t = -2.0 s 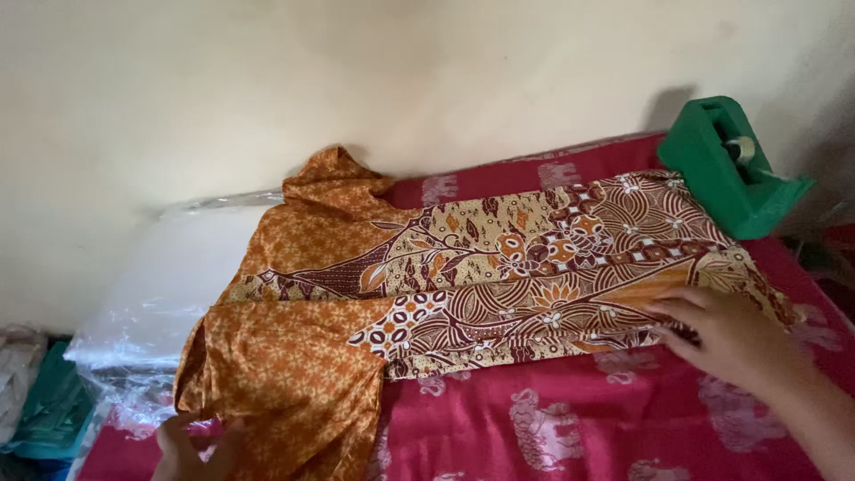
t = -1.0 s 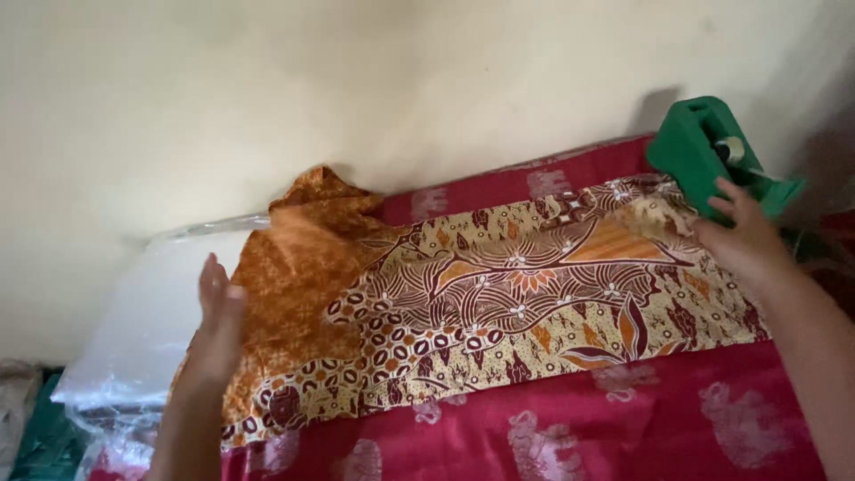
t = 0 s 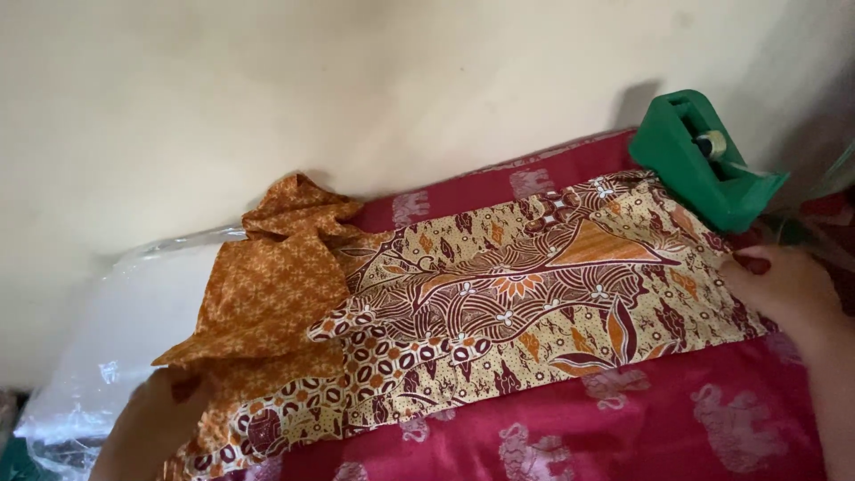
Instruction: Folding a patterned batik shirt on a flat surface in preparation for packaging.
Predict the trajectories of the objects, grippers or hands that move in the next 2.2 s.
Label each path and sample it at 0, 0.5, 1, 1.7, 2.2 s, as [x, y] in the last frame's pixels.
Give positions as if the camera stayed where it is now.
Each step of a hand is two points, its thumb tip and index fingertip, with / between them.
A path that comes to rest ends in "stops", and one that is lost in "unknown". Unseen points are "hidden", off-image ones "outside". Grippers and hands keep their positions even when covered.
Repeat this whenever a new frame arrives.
left hand: [207, 386]/[199, 394] [199, 391]/[195, 393] [206, 384]/[194, 393] [204, 380]/[199, 383] [177, 398]/[193, 406]
right hand: [723, 272]/[751, 262] [731, 270]/[733, 254] [716, 256]/[729, 246] [718, 265]/[731, 228] [723, 263]/[763, 256]

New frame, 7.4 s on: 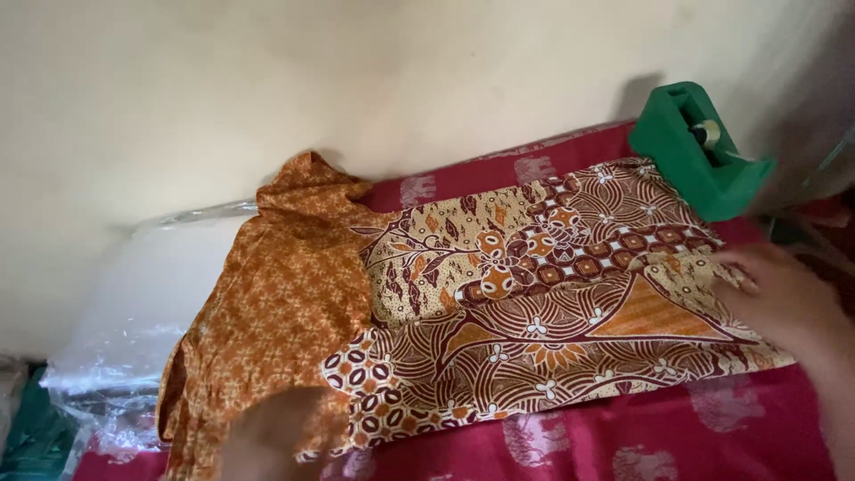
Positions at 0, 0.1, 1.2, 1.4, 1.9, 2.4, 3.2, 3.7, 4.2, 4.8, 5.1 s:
orange and brown batik shirt: [468, 314] [468, 312] [465, 312] [464, 313] [460, 316] [466, 316] [450, 297] [452, 289] [417, 299] [433, 296] [438, 301]
left hand: [356, 430]/[367, 399] [378, 430]/[386, 397] [486, 405]/[479, 348] [459, 405]/[455, 345] [333, 394]/[326, 347] [272, 400]/[240, 364] [292, 372]/[248, 335] [292, 367]/[248, 328] [94, 360]/[188, 335] [199, 378]/[192, 362] [200, 377]/[194, 364]
right hand: [719, 292]/[724, 264] [698, 285]/[692, 258] [496, 386]/[482, 328] [543, 362]/[532, 308] [701, 307]/[695, 267] [649, 256]/[638, 229] [312, 264]/[311, 250] [314, 249]/[309, 241] [263, 415]/[244, 419] [305, 426]/[298, 408] [329, 432]/[316, 424]

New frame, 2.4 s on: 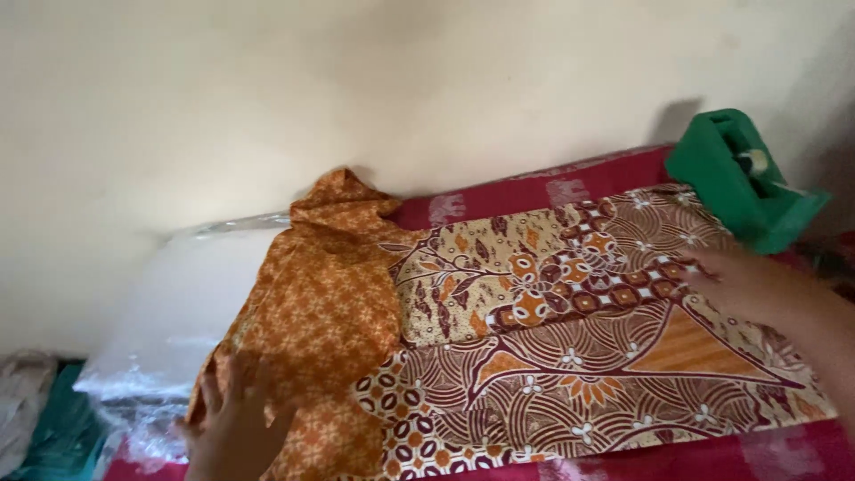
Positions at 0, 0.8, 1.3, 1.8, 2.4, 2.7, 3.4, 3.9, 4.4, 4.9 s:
orange and brown batik shirt: [497, 334] [482, 314] [486, 307] [458, 317] [471, 313] [474, 318] stops
left hand: [299, 408]/[269, 369] [320, 381]/[278, 341] [322, 376]/[280, 334] [140, 360]/[226, 339] [235, 383]/[226, 365] [235, 382]/[227, 368] [249, 426]/[229, 379] [244, 462]/[233, 392] [268, 442]/[274, 438] [278, 466]/[288, 457]
right hand: [689, 283]/[677, 254] [346, 273]/[344, 259] [349, 258]/[344, 250] [301, 426]/[282, 428] [338, 438]/[331, 420] [358, 445]/[345, 436] [378, 437]/[366, 435] [380, 450]/[372, 454] [374, 463]/[365, 439] [371, 466]/[374, 442]

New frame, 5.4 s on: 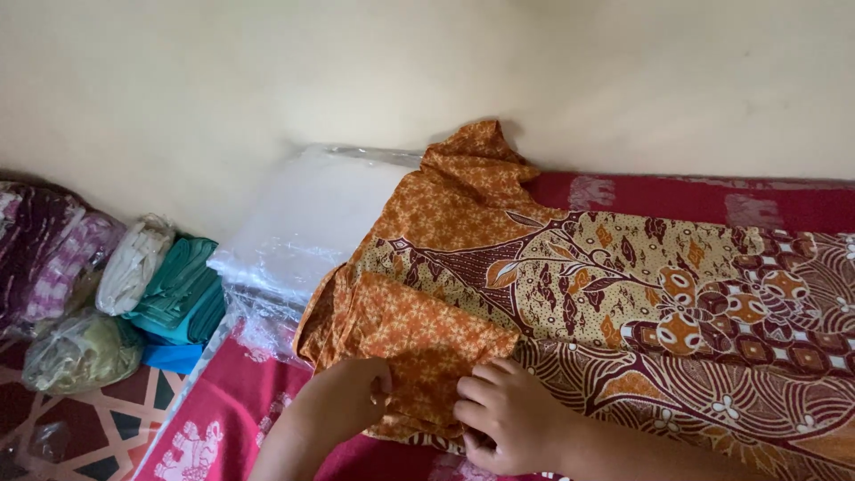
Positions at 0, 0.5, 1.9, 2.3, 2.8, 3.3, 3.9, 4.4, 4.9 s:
left hand: [374, 408]/[383, 395] [371, 403]/[379, 398] [346, 355]/[336, 378] [326, 323]/[315, 349] [437, 329]/[415, 273] [395, 316]/[376, 274] [554, 256]/[562, 227] [548, 239]/[559, 217] [497, 196]/[503, 191]
right hand: [469, 433]/[464, 419] [468, 434]/[464, 420] [472, 455]/[484, 450] [468, 449]/[475, 439] [467, 427]/[471, 431] [525, 352]/[512, 349] [769, 276]/[763, 243] [760, 266]/[740, 229] outside

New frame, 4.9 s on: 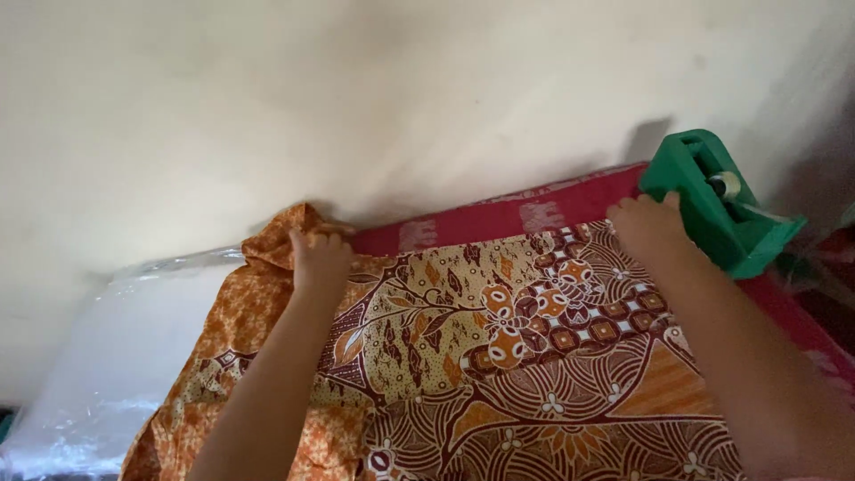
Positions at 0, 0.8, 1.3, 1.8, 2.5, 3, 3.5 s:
orange and brown batik shirt: [468, 371] [466, 415] [464, 419] [464, 436] [479, 440] [483, 433] [494, 427]
right hand: [626, 230]/[619, 219] [750, 363]/[746, 330] [733, 407]/[737, 360] [646, 422]/[640, 400] outside outside outside

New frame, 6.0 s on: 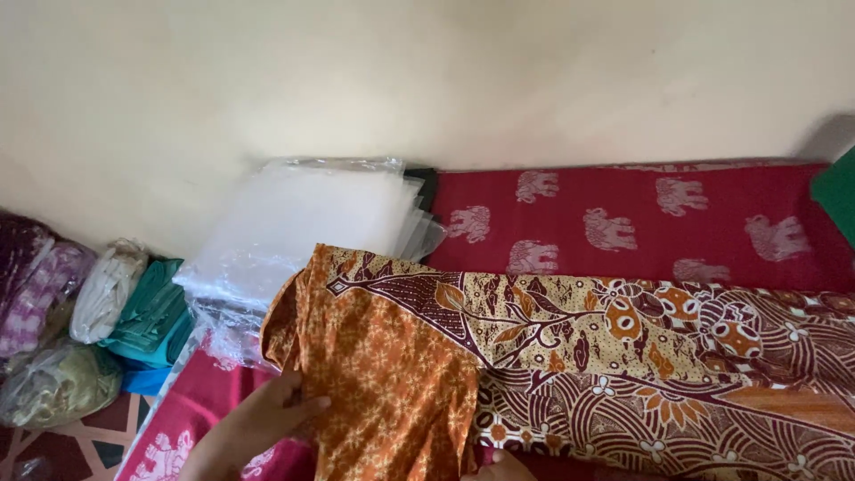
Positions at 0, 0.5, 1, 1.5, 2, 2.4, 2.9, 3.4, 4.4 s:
orange and brown batik shirt: [588, 374] [587, 370] [590, 360] [586, 358] [591, 358] [593, 357] [588, 355] [593, 360] [573, 372]
left hand: [322, 403]/[316, 406] [301, 423]/[289, 405] [339, 466]/[339, 457] [320, 449]/[325, 445] [350, 441]/[345, 424] [319, 284]/[326, 285] [334, 319]/[320, 278] [333, 284]/[327, 281] [316, 254]/[297, 280]

